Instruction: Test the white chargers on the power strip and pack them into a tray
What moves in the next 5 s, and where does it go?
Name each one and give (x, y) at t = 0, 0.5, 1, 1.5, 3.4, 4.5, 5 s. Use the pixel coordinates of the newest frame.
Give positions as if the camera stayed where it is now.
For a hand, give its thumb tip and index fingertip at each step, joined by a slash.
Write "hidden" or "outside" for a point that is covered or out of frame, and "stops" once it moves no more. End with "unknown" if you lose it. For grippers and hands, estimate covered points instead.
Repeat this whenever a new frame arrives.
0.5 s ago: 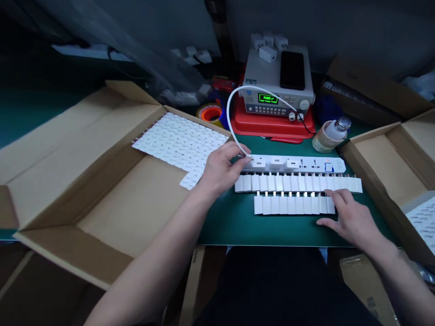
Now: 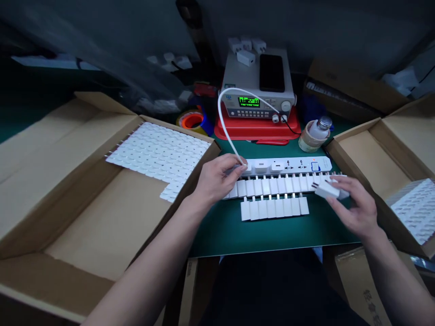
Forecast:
white test cable: (224, 91) (224, 91) (220, 93) (220, 93) (278, 82) (237, 131) (247, 136)
pair of white chargers: (328, 189) (294, 165) (299, 164) (296, 165) (309, 165) stops
pair of white chargers: (241, 168) (241, 168) (237, 167) (230, 169) (144, 188) (154, 185) (154, 185)
pair of white chargers: (228, 190) (228, 190) (228, 190) (228, 190) (228, 190) (243, 168) (239, 168)
left hand: (244, 165)/(246, 169) (245, 165)/(245, 171) (232, 172)/(236, 159) (228, 174)/(231, 162) (151, 195)/(154, 178) (239, 169)/(250, 168) (224, 169)/(237, 162)
right hand: (330, 198)/(328, 184) (300, 165)/(290, 167) (309, 164)/(301, 159) (293, 170)/(283, 151) (281, 155)/(280, 152) (281, 157)/(277, 161) (296, 161)/(291, 164)

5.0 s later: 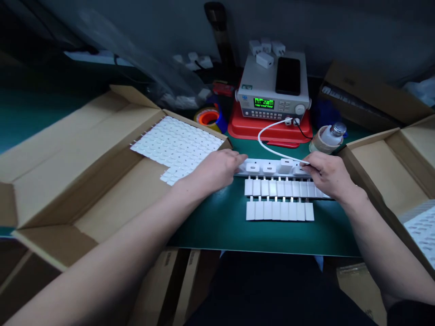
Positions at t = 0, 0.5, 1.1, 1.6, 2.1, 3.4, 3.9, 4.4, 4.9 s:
white test cable: (259, 137) (260, 137) (331, 116) (309, 137) (307, 130) (297, 130) (297, 131) (294, 131) (302, 130)
pair of white chargers: (294, 167) (278, 166) (278, 171) (137, 174) (144, 171) (156, 169) stops
pair of white chargers: (253, 187) (253, 187) (253, 187) (253, 187) (253, 187) (286, 169) (279, 168) stops
left hand: (234, 167)/(247, 161) (267, 171)/(273, 164) (281, 179)/(284, 164) (161, 183)/(142, 158) (155, 178)/(155, 162) (279, 168)/(287, 168) (273, 168)/(279, 165) (282, 173)/(292, 157) (312, 179)/(313, 165)
right hand: (306, 166)/(300, 169) (305, 164)/(301, 168) (326, 158)/(323, 160) (323, 166)/(323, 163) (311, 168)/(320, 169) (319, 168)/(320, 172) (319, 169)/(320, 172) (318, 168)/(319, 172) (323, 168)/(320, 169)

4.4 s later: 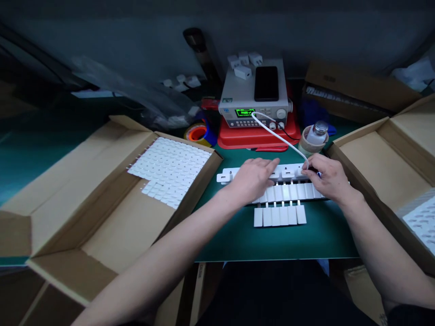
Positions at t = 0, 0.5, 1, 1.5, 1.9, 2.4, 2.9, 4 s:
white test cable: (275, 135) (283, 133) (213, 111) (211, 122) (211, 116) (208, 107) (230, 98) (215, 106)
pair of white chargers: (307, 171) (306, 178) (256, 230) (116, 192) (121, 190) (128, 187) stops
pair of white chargers: (296, 215) (296, 215) hidden hidden hidden (296, 216) (304, 219) (296, 171)
left hand: (270, 178)/(279, 160) (301, 181)/(301, 167) (262, 246)/(266, 217) (135, 197)/(133, 184) (155, 185)/(150, 167) (221, 166)/(220, 171) (235, 173)/(241, 167) (225, 180)/(229, 171)
right hand: (304, 170)/(305, 173) (307, 169)/(305, 170) (220, 173)/(218, 173) (222, 170)/(216, 176) (225, 169)/(215, 169) (285, 215)/(288, 200) (307, 229)/(295, 217) (305, 174)/(294, 166)

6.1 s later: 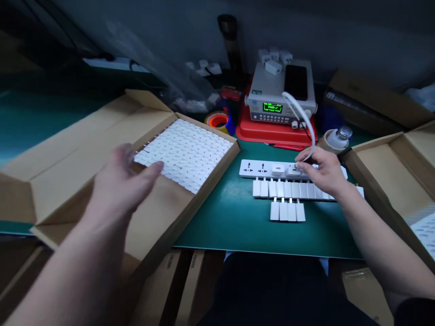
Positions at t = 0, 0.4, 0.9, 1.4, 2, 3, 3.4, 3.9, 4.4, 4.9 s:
white test cable: (301, 111) (257, 140) (255, 136) (320, 107) (293, 126) (309, 128) (315, 131) (314, 131) (306, 133) (301, 133)
pair of white chargers: (285, 169) (285, 169) (285, 169) (285, 169) (270, 168) (275, 179) (143, 191) (166, 194) (184, 196) (184, 196)
pair of white chargers: (279, 212) (280, 211) (248, 176) (258, 167) hidden hidden (254, 168) stops
pair of white chargers: (260, 188) (260, 188) (260, 188) (260, 188) (260, 188) (260, 188) (260, 188) (260, 188) (258, 196) (295, 170)
left hand: (171, 165)/(150, 146) (288, 221)/(287, 203) (248, 188)/(255, 177) (259, 170)/(264, 165) (264, 174)/(271, 153) (281, 192)/(277, 170) (170, 199)/(153, 188) (223, 197)/(213, 180) (258, 203)/(260, 190) (289, 171)/(296, 171)
right hand: (299, 163)/(298, 163) (300, 166)/(291, 169) (296, 167)/(292, 171) (317, 162)/(315, 164) (305, 169)/(311, 173) (328, 168)/(328, 172) (327, 170)/(326, 170) (324, 171)/(325, 173) stops

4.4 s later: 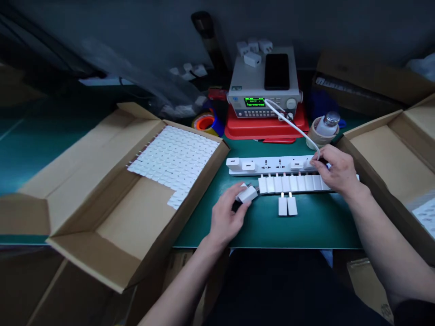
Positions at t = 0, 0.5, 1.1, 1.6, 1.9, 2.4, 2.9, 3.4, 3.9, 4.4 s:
white test cable: (290, 123) (286, 124) (287, 123) (290, 122) (316, 56) (220, 102) (220, 97) (223, 94) (224, 107) (222, 106)
pair of white chargers: (315, 163) (315, 163) (315, 163) (310, 167) (313, 168) (179, 216) (168, 202) (161, 193) stops
pair of white chargers: (247, 194) (283, 164) (276, 163) (272, 165) stops
pair of white chargers: (287, 206) (287, 206) (287, 206) (287, 206) (287, 206) (287, 206) (287, 206) (287, 206) (290, 212) (300, 158)
left hand: (247, 200)/(247, 188) (277, 166)/(285, 164) (271, 168)/(281, 159) (304, 173)/(309, 160) (307, 174)/(315, 165) (193, 220)/(194, 188) unknown
right hand: (313, 160)/(314, 164) (313, 160)/(313, 164) (314, 160)/(313, 164) (317, 160)/(314, 161) (311, 142)/(313, 139) (230, 158)/(223, 162) (235, 157)/(225, 158) (269, 182)/(272, 171) (291, 221)/(279, 208) (303, 165)/(295, 164)

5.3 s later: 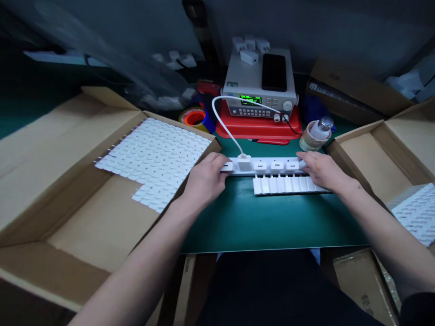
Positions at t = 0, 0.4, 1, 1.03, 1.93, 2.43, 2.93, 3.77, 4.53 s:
white test cable: (215, 100) (215, 100) (233, 93) (233, 93) (262, 101) (252, 99) (252, 101) (270, 118) (324, 76)
pair of white chargers: (235, 165) (244, 166) (248, 167) (246, 167) (123, 191) (124, 187) stops
pair of white chargers: (268, 166) (268, 166) (268, 166) (268, 166) (268, 166) (268, 166) (268, 166) (268, 166) (257, 167)
pair of white chargers: (298, 165) hidden hidden hidden hidden hidden hidden hidden (309, 164)
pair of white chargers: (261, 186) (261, 186) (261, 186) (261, 186) (261, 186) (264, 185) (227, 169) (239, 166) hidden
left hand: (226, 172)/(231, 165) (240, 175)/(240, 155) (248, 179)/(247, 161) (247, 180)/(246, 162) (129, 204)/(134, 180) (271, 196)/(267, 176) (233, 179)/(239, 171) (234, 166)/(243, 163) (261, 171)/(266, 165)
right hand: (305, 167)/(295, 156) (273, 161)/(267, 142) (257, 163)/(261, 163) (256, 163)/(261, 164) (264, 159)/(264, 162) (276, 164)/(276, 167) (277, 164)/(275, 168) (293, 163)/(292, 167) (313, 153)/(314, 153)

